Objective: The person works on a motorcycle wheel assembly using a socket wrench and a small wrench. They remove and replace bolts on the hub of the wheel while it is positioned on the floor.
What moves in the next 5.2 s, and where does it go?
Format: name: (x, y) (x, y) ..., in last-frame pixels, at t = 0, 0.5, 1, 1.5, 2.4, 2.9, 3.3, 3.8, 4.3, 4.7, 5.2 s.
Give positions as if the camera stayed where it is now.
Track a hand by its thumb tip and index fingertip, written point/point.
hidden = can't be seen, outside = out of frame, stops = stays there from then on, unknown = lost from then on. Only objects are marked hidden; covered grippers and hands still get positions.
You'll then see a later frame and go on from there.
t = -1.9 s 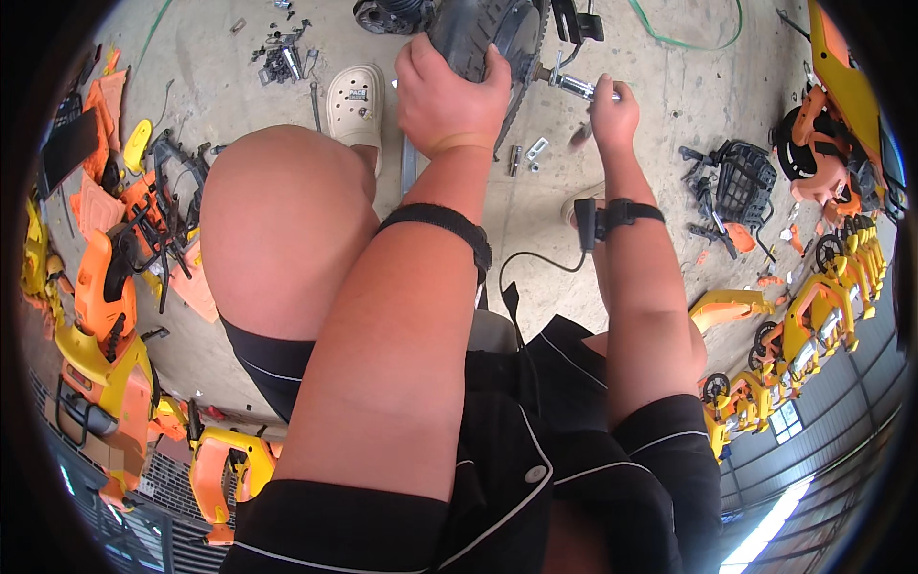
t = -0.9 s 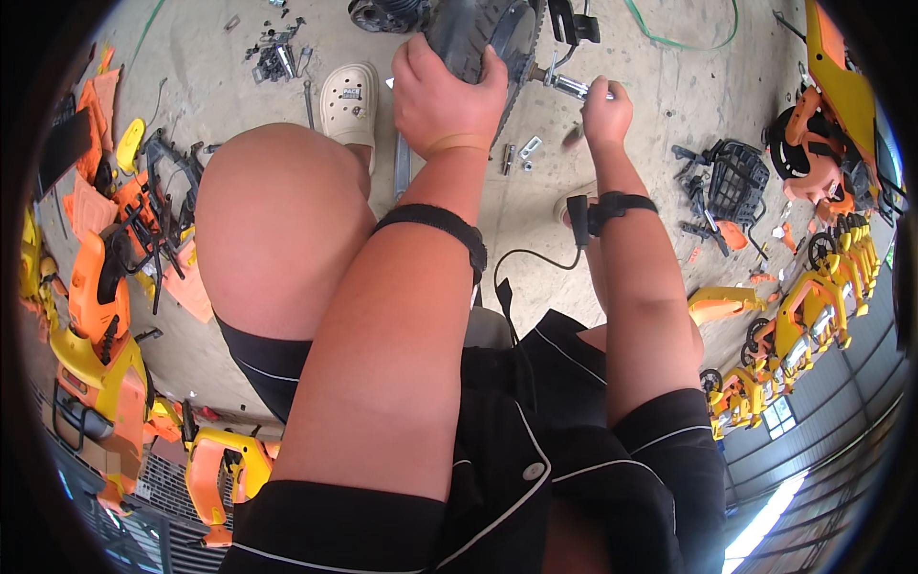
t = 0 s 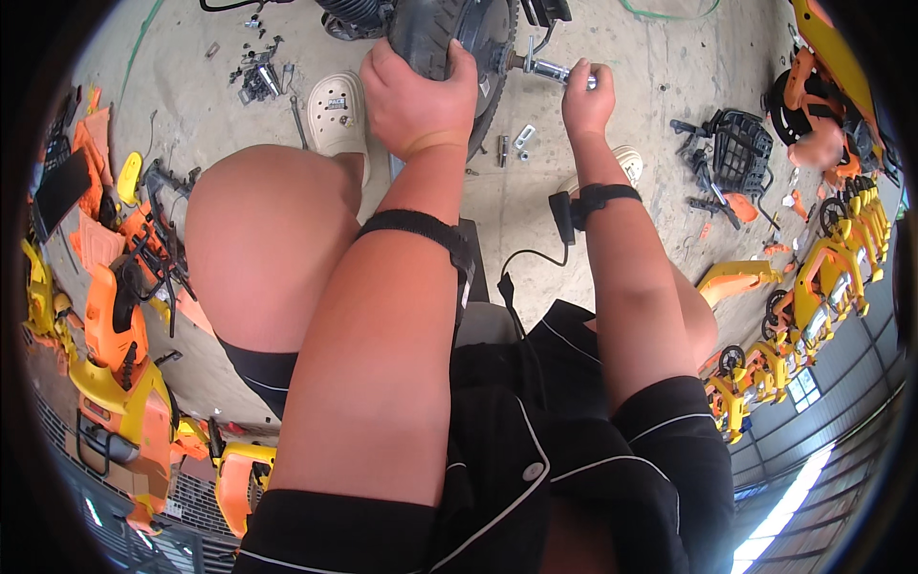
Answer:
ratchet socket wrench with red handle: (571, 77) (569, 78) (567, 81) (570, 100) (564, 83) (556, 130) (575, 130) (556, 121) (550, 134) (567, 76) (536, 135)
left hand: (456, 51)/(386, 44) (455, 52)/(386, 45) (454, 50)/(385, 43) (450, 48)/(382, 45) (436, 48)/(370, 48) (441, 47)/(374, 47) (441, 46)/(376, 45) (433, 48)/(367, 49) (432, 45)/(364, 50) stops
right hand: (581, 60)/(577, 75) (578, 61)/(578, 72) (578, 62)/(575, 72) (568, 62)/(565, 78) (539, 86)/(563, 82) (529, 149)/(548, 139) (543, 172)/(557, 157) (545, 109)/(554, 115) (568, 69)/(556, 92) (550, 80)/(564, 59) (553, 63)/(549, 88)

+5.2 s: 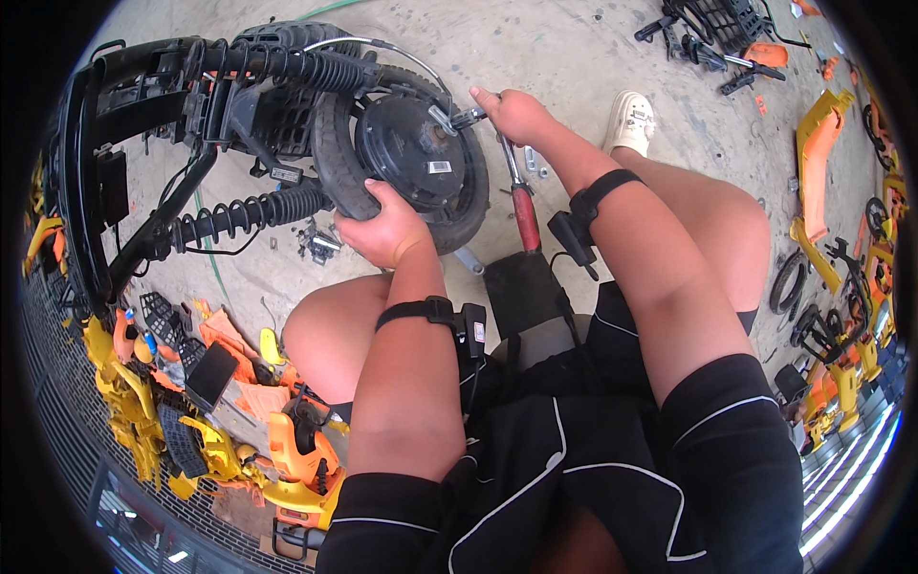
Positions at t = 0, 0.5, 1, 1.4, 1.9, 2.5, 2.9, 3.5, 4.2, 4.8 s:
ratchet socket wrench with red handle: (512, 164) (481, 101) (512, 164) (487, 99) (514, 161) (482, 79) (520, 147) (498, 110) (485, 84) (483, 88)
right hand: (467, 105)/(494, 118) (466, 108)/(473, 83) (463, 105)/(493, 127) (465, 113)/(478, 88) (460, 102)/(497, 114) (455, 103)/(477, 86) (482, 69)/(494, 96) (481, 80)/(502, 100) (484, 79)/(498, 74) (468, 106)/(480, 84)

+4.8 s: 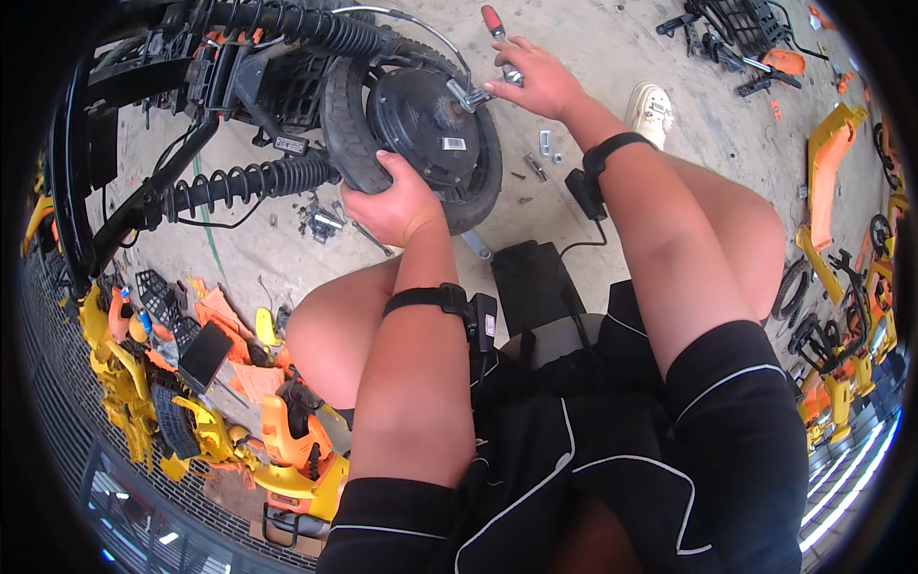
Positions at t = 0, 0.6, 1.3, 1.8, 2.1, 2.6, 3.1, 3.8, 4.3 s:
ratchet socket wrench with red handle: (506, 63) (503, 80) (490, 89) (497, 88) (495, 93) (491, 94) (491, 94) (486, 94) (502, 52)
right hand: (488, 82)/(501, 61) (493, 64)/(505, 72) (480, 78)/(499, 85) (490, 71)/(499, 80) (466, 89)/(490, 86) (451, 77)/(457, 86) (455, 94)/(474, 98) (507, 101)/(518, 97) (504, 88)/(510, 90)

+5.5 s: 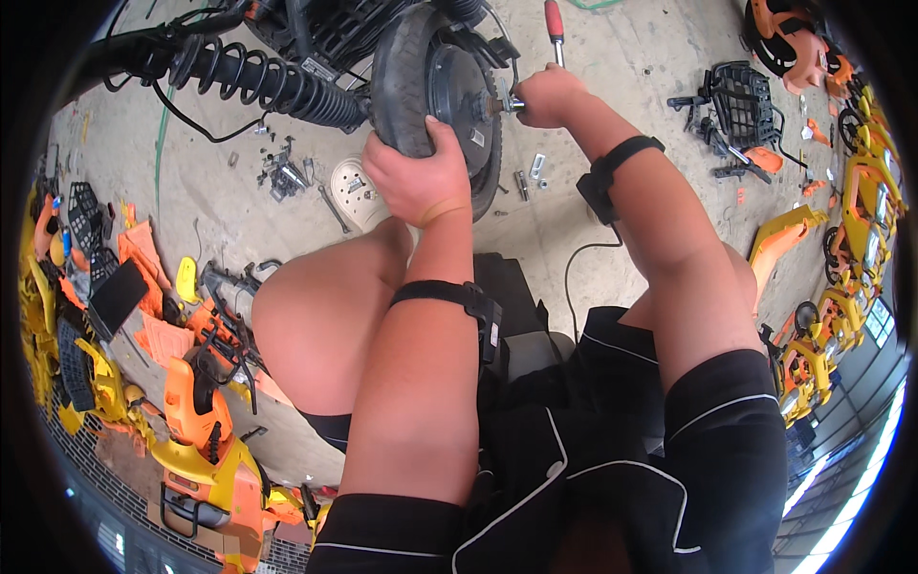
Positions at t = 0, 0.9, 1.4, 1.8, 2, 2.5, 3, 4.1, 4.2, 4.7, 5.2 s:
ratchet socket wrench with red handle: (556, 66) (556, 49) (569, 59) (568, 67) (572, 74) (548, 95) (557, 88) (545, 97) (550, 98) (569, 65) (568, 64)
left hand: (431, 122)/(377, 134) (475, 88)/(457, 76) (472, 80)/(469, 64) (483, 77)/(481, 66) stops
right hand: (536, 113)/(537, 109) (523, 84)/(519, 77) (529, 92)/(523, 87) (531, 97)/(518, 89) (532, 99)/(523, 89) (531, 106)/(521, 82) (530, 99)/(510, 78) (529, 106)/(515, 89) (534, 107)/(519, 89) (530, 95)/(523, 90) (528, 92)/(518, 85)

